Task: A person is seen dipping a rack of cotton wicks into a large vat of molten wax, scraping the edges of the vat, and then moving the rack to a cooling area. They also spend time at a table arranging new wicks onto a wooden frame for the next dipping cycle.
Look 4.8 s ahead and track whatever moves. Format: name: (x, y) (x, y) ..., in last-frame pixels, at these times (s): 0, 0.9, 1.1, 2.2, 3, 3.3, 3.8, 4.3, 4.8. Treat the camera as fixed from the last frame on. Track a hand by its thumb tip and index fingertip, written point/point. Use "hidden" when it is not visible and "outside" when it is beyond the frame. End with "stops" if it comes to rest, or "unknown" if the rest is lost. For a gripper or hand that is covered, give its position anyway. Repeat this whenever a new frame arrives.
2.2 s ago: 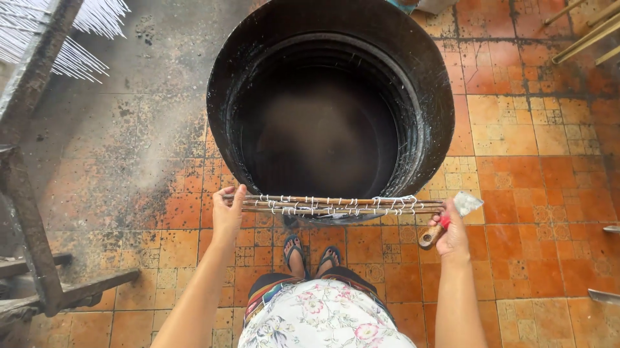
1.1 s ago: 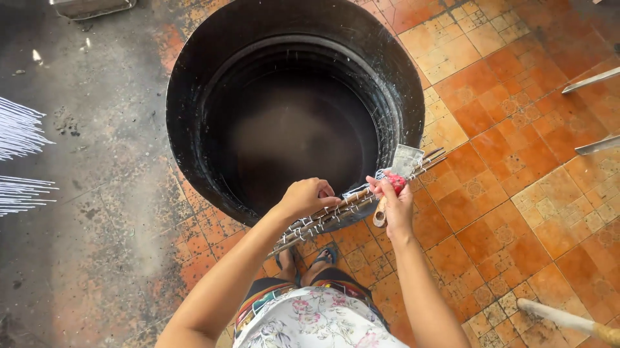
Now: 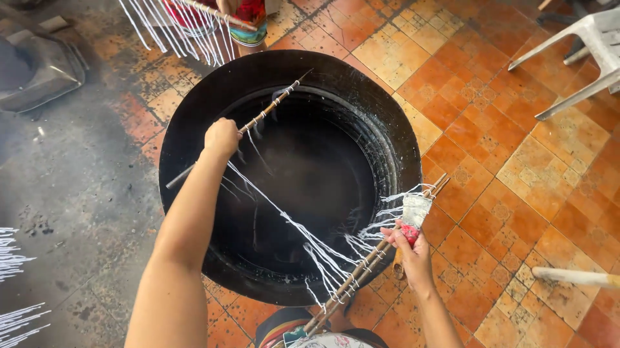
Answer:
red-handled metal scraper: (410, 230) (326, 235) (327, 225) (369, 200) stops
wooden stick with hanging white wicks: (242, 130) (266, 133) (271, 142) (312, 196) (311, 200) (311, 197) stops
bundle of wooden sticks with white wicks: (368, 264) (378, 250) stops
left hand: (243, 137)/(234, 136) (261, 144)/(255, 140) (268, 151)/(259, 145) (304, 204)/(300, 204) (304, 207)/(301, 206) (305, 203)/(303, 202) (303, 199)/(301, 199) stops
right hand: (395, 231)/(391, 238) (335, 237)/(333, 236) (335, 231)/(334, 228) (358, 209)/(366, 200) (357, 209)/(365, 201) (358, 211)/(366, 201) (360, 210)/(367, 202) (356, 209)/(365, 202) (353, 206)/(362, 201)

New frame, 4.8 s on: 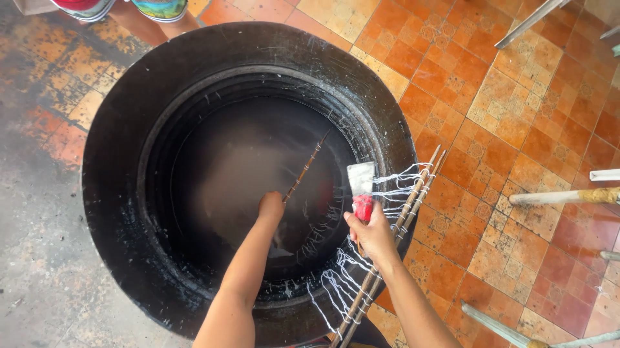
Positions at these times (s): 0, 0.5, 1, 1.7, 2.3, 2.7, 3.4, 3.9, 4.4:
red-handled metal scraper: (362, 204) (359, 127) (327, 153) (335, 151) (332, 152) (338, 151) (349, 154) stops
wooden stick with hanging white wicks: (289, 194) (252, 177) (250, 189) (259, 190) (265, 200) (271, 201) (285, 202) stops
left hand: (281, 203)/(277, 203) (247, 185)/(241, 177) (240, 193)/(234, 183) (248, 200)/(246, 190) (260, 217)/(257, 199) (228, 222)/(224, 208) (220, 237)/(220, 223) unknown
right hand: (347, 214)/(356, 204) (346, 146)/(346, 132) (330, 171)/(325, 157) (337, 172)/(331, 151) (335, 183)/(329, 151) (340, 182)/(334, 158) (351, 187)/(346, 154) (347, 191)/(345, 152) (352, 194)/(347, 154)

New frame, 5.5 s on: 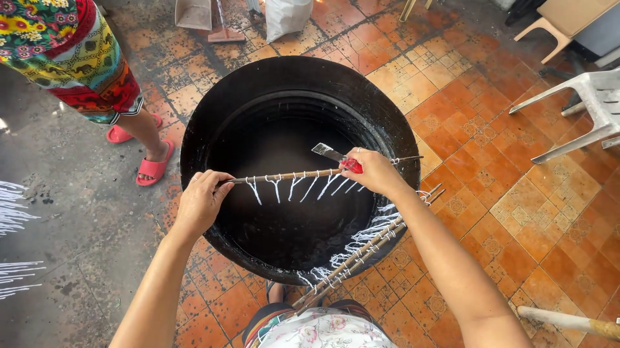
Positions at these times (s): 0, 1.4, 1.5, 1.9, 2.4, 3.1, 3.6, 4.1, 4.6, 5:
red-handled metal scraper: (348, 162) (401, 166) (399, 166) (393, 166) (392, 166) (377, 165) (360, 172) (355, 161) (353, 153) (340, 168)
wooden stick with hanging white wicks: (320, 173) (313, 160) (312, 158) (310, 157) (311, 156) (310, 151) (296, 122) (301, 130) (302, 129) (300, 124)
left hand: (233, 184)/(231, 181) (222, 178)/(222, 176) (220, 178)/(220, 176) (219, 177)/(219, 176) (218, 176)/(219, 176) (210, 172)/(213, 172) (184, 150)/(184, 151) (200, 158)/(201, 158) (201, 158)/(204, 159) (194, 155)/(197, 156)
right hand: (343, 177)/(344, 166) (395, 171)/(397, 170) (394, 170)/(397, 168) (388, 171)/(393, 166) (386, 170)/(390, 166) (371, 171)/(378, 168) (358, 179)/(366, 177) (351, 166)/(356, 164) (347, 156)/(351, 153) (341, 176)/(345, 175)

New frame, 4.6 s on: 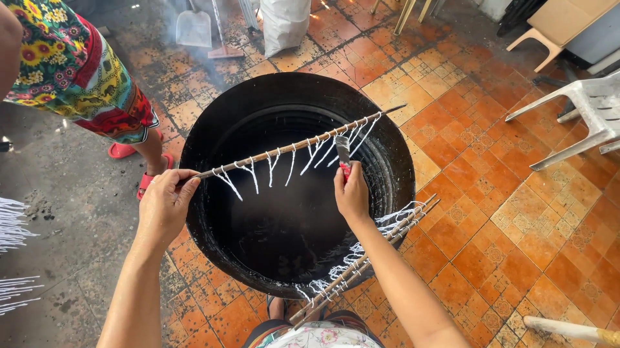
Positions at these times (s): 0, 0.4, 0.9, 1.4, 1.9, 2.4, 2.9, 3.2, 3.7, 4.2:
red-handled metal scraper: (345, 167) (335, 181) (353, 179) (346, 179) (337, 182) (321, 171) (318, 201) (327, 176) (317, 187) (310, 196)
wooden stick with hanging white wicks: (294, 146) (291, 141) (292, 140) (292, 138) (289, 136) (292, 140) (288, 132) (290, 134) (295, 131) (296, 128)
right hand: (339, 170)/(344, 167) (335, 190)/(340, 188) (349, 183)/(355, 181) (343, 185)/(349, 183) (330, 185)/(339, 181) (317, 175)/(324, 175) (320, 207)/(327, 207) (321, 179)/(325, 180) (315, 193)/(323, 193) (305, 202)/(314, 200)

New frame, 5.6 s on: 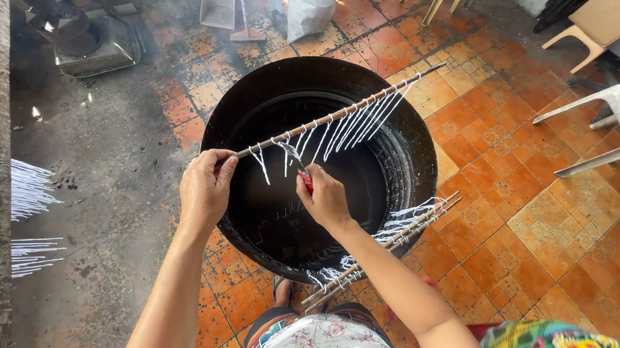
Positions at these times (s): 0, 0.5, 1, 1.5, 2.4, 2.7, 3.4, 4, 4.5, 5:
red-handled metal scraper: (304, 175) (301, 190) (296, 204) (288, 193) (381, 168) (369, 143) (362, 163) (333, 182) (321, 164) (266, 188)
wooden stick with hanging white wicks: (332, 117) (336, 116) (335, 114) (341, 115) (338, 116) (337, 121) (334, 121) (332, 94) (281, 90) (25, 155)
left hand: (235, 156)/(234, 158) (235, 157)/(235, 159) (236, 155)/(235, 156) (240, 156)/(239, 158) (238, 153)/(238, 155) (234, 156)/(235, 158) (229, 161)/(230, 163) (208, 153)/(209, 155) (118, 213)/(126, 212) outside
right hand: (298, 178)/(303, 177) (299, 195)/(306, 195) (294, 212)/(305, 207) (283, 195)/(292, 192) (362, 170)/(361, 149) (344, 148)/(346, 158) (344, 163)/(340, 163) (331, 193)/(333, 188) (315, 167)/(320, 177) (268, 201)/(280, 208)

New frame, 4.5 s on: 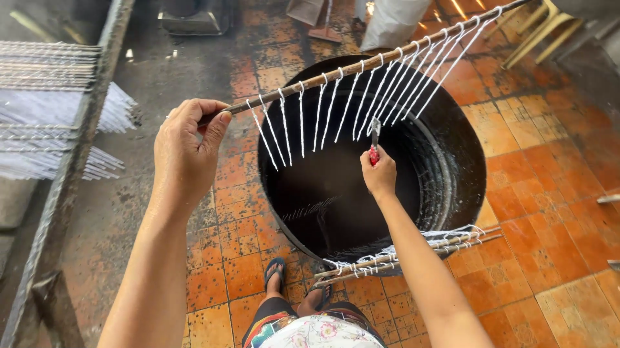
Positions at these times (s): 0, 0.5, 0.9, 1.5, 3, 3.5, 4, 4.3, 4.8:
red-handled metal scraper: (374, 152) (321, 155) (67, 71) outside (75, 153) (70, 153) (89, 160) (58, 158) outside
wooden stick with hanging white wicks: (368, 65) (144, 59) outside outside outside outside stops
left hand: (225, 108)/(228, 113) outside outside outside outside outside unknown
right hand: (367, 153)/(369, 163) (318, 167)/(327, 176) (21, 58)/(41, 47) outside (58, 158)/(69, 158) (54, 155)/(65, 157) (78, 156)/(84, 162) (48, 157)/(53, 161) outside

